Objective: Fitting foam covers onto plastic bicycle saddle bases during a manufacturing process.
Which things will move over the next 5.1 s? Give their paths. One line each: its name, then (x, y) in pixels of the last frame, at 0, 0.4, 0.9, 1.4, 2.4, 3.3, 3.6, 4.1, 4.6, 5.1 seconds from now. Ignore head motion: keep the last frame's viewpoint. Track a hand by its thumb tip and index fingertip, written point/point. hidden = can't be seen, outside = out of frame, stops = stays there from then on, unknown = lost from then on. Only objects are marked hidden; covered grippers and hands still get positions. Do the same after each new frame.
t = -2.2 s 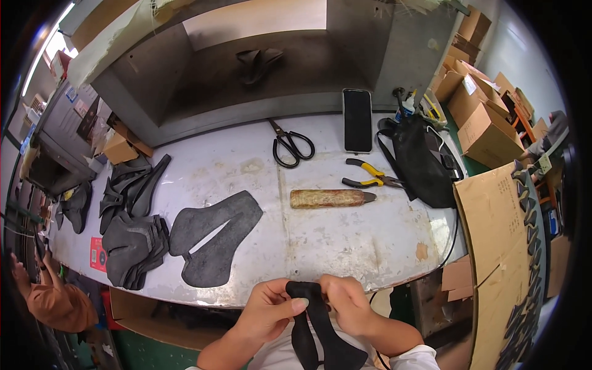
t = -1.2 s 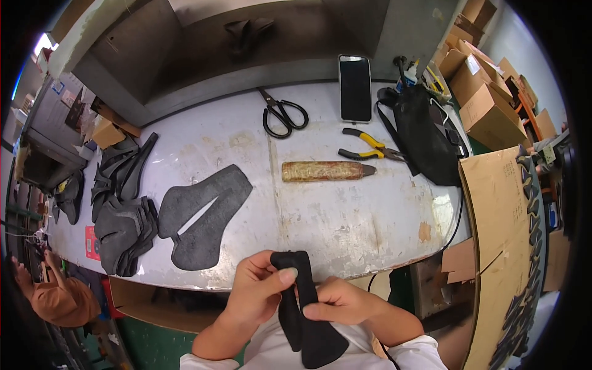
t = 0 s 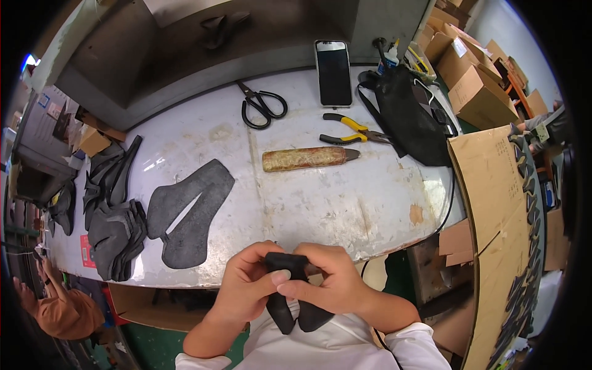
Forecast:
black saddle with fitted cover: (296, 291) (294, 287) (288, 300) (289, 292) (276, 249) (251, 265) (245, 286) (252, 296) (269, 302) (268, 292)
left hand: (281, 274)/(283, 260) (282, 271)/(281, 285) (293, 267)/(287, 285) (306, 287)/(300, 286) (315, 299)/(315, 286) (294, 277)/(293, 258) (282, 297)/(276, 274) (289, 306)/(293, 285) (290, 289)/(297, 275) (282, 268)/(292, 268)
right hand: (284, 286)/(295, 278) (304, 292)/(298, 280) (319, 262)/(310, 252) (310, 259)/(313, 237) (311, 270)/(293, 242) (301, 272)/(308, 225) (299, 273)/(308, 273) (309, 251)/(311, 275) (307, 264)/(311, 278) (309, 267)/(313, 283)

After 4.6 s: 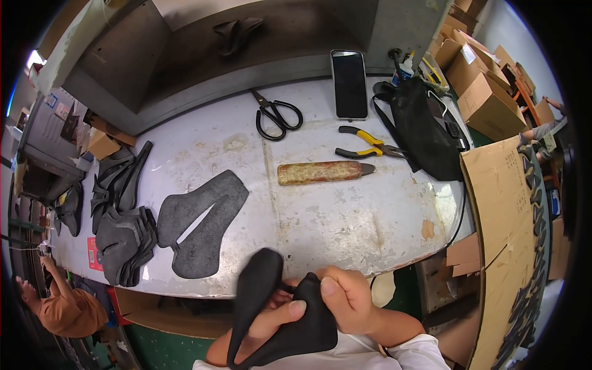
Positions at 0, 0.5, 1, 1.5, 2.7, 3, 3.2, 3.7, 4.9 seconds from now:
black saddle with fitted cover: (282, 316) (280, 306) (287, 297) (307, 293) (311, 300) (299, 331) (300, 330) (300, 319) (321, 289)
left hand: (303, 304)/(310, 289) (296, 284)/(305, 282) (291, 274)/(301, 267) (279, 286)/(273, 283) (298, 288)/(297, 293) (295, 300)/(295, 305) (294, 301)/(294, 308) (291, 292)/(288, 305) (309, 279)/(307, 279)
right hand: (321, 281)/(324, 293) (322, 283)/(325, 298) (330, 279)/(322, 291) (350, 275)/(361, 273) (314, 310)/(315, 284) (313, 316)/(306, 269) (314, 314)/(302, 267) (315, 312)/(312, 253) (344, 255)/(343, 218)

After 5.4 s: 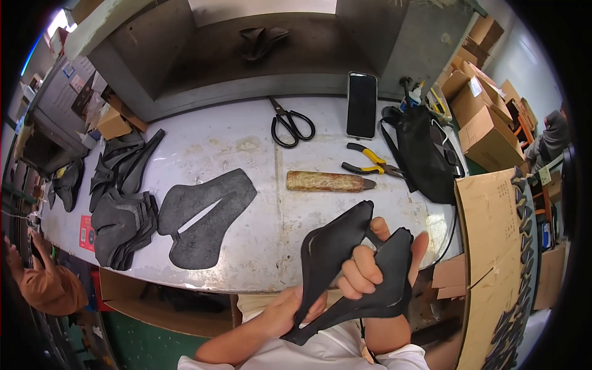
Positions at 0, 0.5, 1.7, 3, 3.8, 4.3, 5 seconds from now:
black saddle with fitted cover: (350, 273) (218, 249) (503, 330) (511, 342) (511, 342) hidden hidden
black padded saddle base: hidden hidden hidden (502, 298) (316, 263) (278, 259) (286, 250)
left hand: (297, 282)/(315, 305) (255, 263)/(274, 282) (303, 251)/(297, 260) (317, 276)/(312, 277) (309, 285)/(296, 244) (244, 285)/(225, 241) (244, 213)/(239, 208)
right hand: (431, 239)/(381, 231) (295, 325)/(288, 307) (504, 344)/(498, 349) (497, 332)/(507, 324) (330, 326)/(335, 329) (381, 308)/(387, 307) (408, 294)/(412, 287)

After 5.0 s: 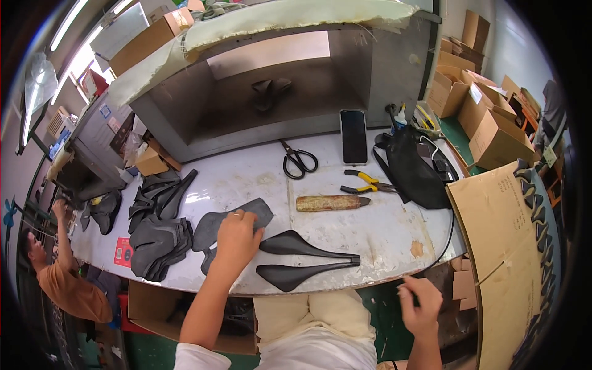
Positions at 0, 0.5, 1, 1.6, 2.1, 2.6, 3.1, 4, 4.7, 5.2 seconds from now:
black padded saddle base: (301, 261) (301, 261) (301, 261) (301, 261) (301, 261) (301, 261) (317, 278) hidden hidden (323, 256)
dark slotted saddle cover: (227, 229) (222, 231) (213, 245) (140, 337) (271, 348) (321, 311) (308, 264) (300, 260) (307, 268) (289, 218)
dark slotted saddle cover: hidden hidden (247, 231) (249, 243) (233, 227) stops
left hand: (261, 230)/(256, 226) (248, 219)/(246, 219) (200, 249)/(202, 249) (127, 338)/(134, 335) (272, 351)/(272, 346) (282, 301)/(300, 293) (284, 287)/(271, 249) (272, 275)/(252, 237) (265, 260)/(266, 261) (329, 304)/(334, 297)
right hand: (406, 289)/(407, 281) (268, 220)/(275, 211) (266, 206)/(272, 207) (270, 197)/(274, 197) (275, 341)/(269, 320) (394, 327)/(400, 324) (365, 270)/(372, 274) (357, 266)/(365, 269) (364, 231)/(330, 245) (330, 261)/(341, 237)

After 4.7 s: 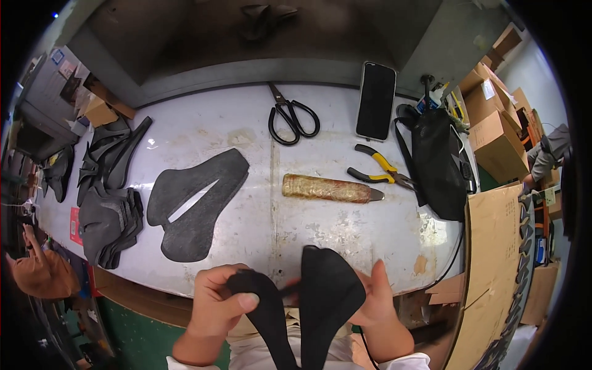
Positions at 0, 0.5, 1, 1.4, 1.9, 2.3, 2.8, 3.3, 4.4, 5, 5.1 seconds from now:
black padded saddle base: hidden (324, 289) (349, 344) (382, 336) (407, 307) (404, 310) (401, 313) (394, 323) (389, 312) (392, 293) (386, 295)
dark slotted saddle cover: (301, 305) (281, 238) (286, 309) (343, 359) (373, 358) (372, 360) (367, 360) (372, 360) (383, 354) (383, 328) (384, 323)
left hand: (241, 290)/(241, 283) (327, 360)/(334, 353) (257, 305)/(260, 298) (284, 318)/(294, 312) (302, 322)/(311, 317) (303, 326)/(311, 321) (301, 332)/(309, 327) (303, 336)/(310, 330) (297, 337)/(316, 319) (305, 340)/(320, 319) (309, 342)/(325, 322)
right hand: (382, 257)/(329, 259) (337, 313)/(361, 285) (396, 330)/(402, 305) (333, 333)/(344, 326) (326, 341)/(324, 338) (321, 332)/(335, 321) (323, 342)/(333, 332) (321, 341)/(334, 333) (347, 335)/(339, 321) (360, 306)/(338, 308) (372, 301)/(337, 310)

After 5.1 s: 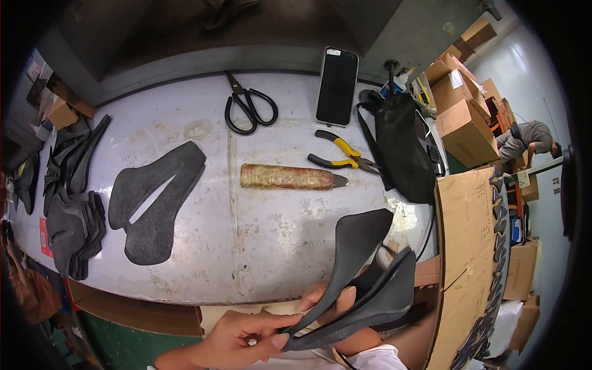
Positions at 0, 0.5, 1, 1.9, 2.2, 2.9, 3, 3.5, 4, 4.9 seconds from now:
black padded saddle base: (359, 285) (317, 289) (319, 291) (282, 317) (286, 325) (282, 331) (279, 331) (288, 338) (292, 345) (272, 262)
dark slotted saddle cover: (361, 314) (328, 274) (333, 273) (292, 324) (310, 340) (304, 343) (295, 345) (292, 347) (290, 355) (288, 283)
left hand: (283, 340)/(297, 318) (279, 284)/(259, 234) (292, 293)/(266, 246) (257, 313)/(261, 264) (264, 322)/(273, 275) (257, 344)/(268, 290) (263, 338)/(271, 288) (287, 333)/(296, 303) (280, 335)/(297, 317) (294, 333)/(225, 261)
right hand: (344, 292)/(308, 304) (368, 303)/(334, 315) (316, 296)/(287, 304) (301, 327)/(310, 311) (307, 324)/(328, 315) (304, 328)/(323, 321) (300, 329)/(316, 324) (298, 343)/(314, 328) (300, 348)/(314, 325) (310, 316)/(308, 308)

